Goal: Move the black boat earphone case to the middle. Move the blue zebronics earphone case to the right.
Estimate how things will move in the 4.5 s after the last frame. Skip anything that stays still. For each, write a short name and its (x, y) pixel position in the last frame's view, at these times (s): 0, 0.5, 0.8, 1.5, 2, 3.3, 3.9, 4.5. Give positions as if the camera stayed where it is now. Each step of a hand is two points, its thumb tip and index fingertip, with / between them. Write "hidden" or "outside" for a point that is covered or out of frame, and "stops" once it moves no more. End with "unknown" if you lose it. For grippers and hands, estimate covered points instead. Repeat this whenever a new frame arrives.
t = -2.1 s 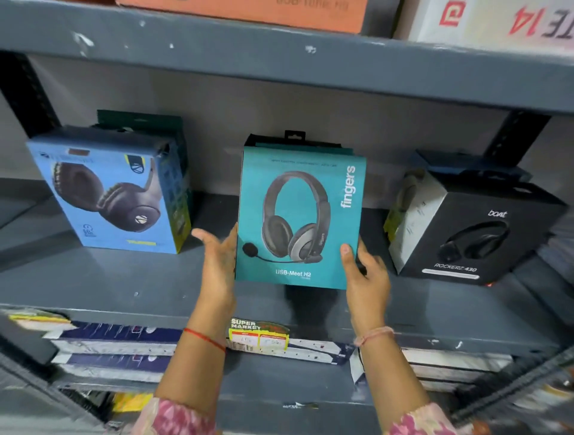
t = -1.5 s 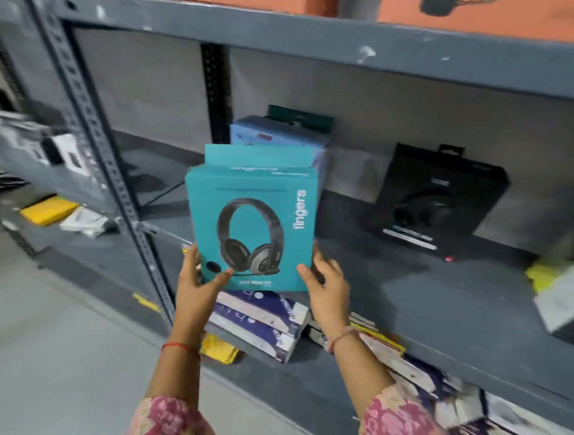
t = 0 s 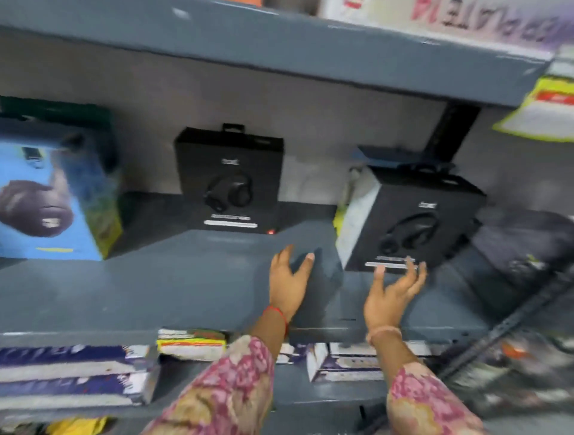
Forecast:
black boAt headphone box: (408, 220) (387, 232) (292, 226) (229, 208) stops
blue Zebronics headphone box: (49, 193) (49, 193) (49, 193) (49, 193) (49, 193) (28, 282) (422, 251) (432, 227)
left hand: (311, 256)/(294, 244) (317, 223)/(327, 230) unknown
right hand: (380, 266)/(403, 258) (421, 254)/(424, 244) (346, 244)/(341, 241) (262, 249)/(281, 226) (98, 275)/(143, 226) (167, 318)/(164, 329) (430, 301)/(436, 305) (435, 272)/(439, 260)

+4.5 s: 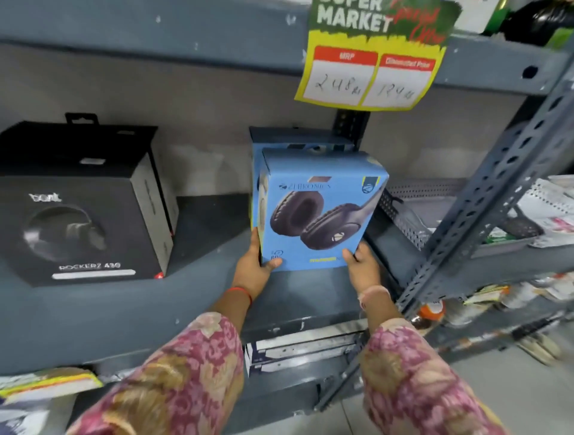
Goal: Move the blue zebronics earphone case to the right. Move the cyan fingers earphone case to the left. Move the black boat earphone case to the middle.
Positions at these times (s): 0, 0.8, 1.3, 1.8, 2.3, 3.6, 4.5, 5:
black boAt headphone box: (81, 220) (81, 220) (81, 220) (81, 220) (81, 220) (81, 220) (98, 229) (86, 249)
black boAt headphone box: (99, 144) (99, 144) (99, 144) (99, 144) (99, 144) (99, 144) (106, 149) (110, 157)
left hand: (278, 259)/(257, 223) outside unknown
right hand: (340, 255)/(346, 241) outside outside outside outside outside (134, 289)/(150, 257) (113, 319)/(152, 259)

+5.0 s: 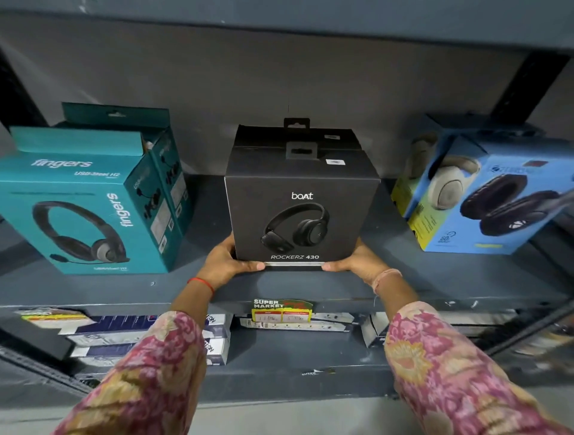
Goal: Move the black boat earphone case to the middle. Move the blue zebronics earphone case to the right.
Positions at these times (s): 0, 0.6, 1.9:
black boAt headphone box: (300, 211) (271, 212) (271, 212)
blue Zebronics headphone box: (498, 199) (498, 199) (479, 217)
black boAt headphone box: (296, 137) (252, 140) (252, 140)
blue Zebronics headphone box: (435, 157) (435, 157) (473, 139)
left hand: (262, 269)/(258, 239) (458, 264)/(404, 220) (462, 273)/(427, 227)
right hand: (322, 269)/(336, 226) (508, 238)/(554, 224) (519, 252)/(514, 229)

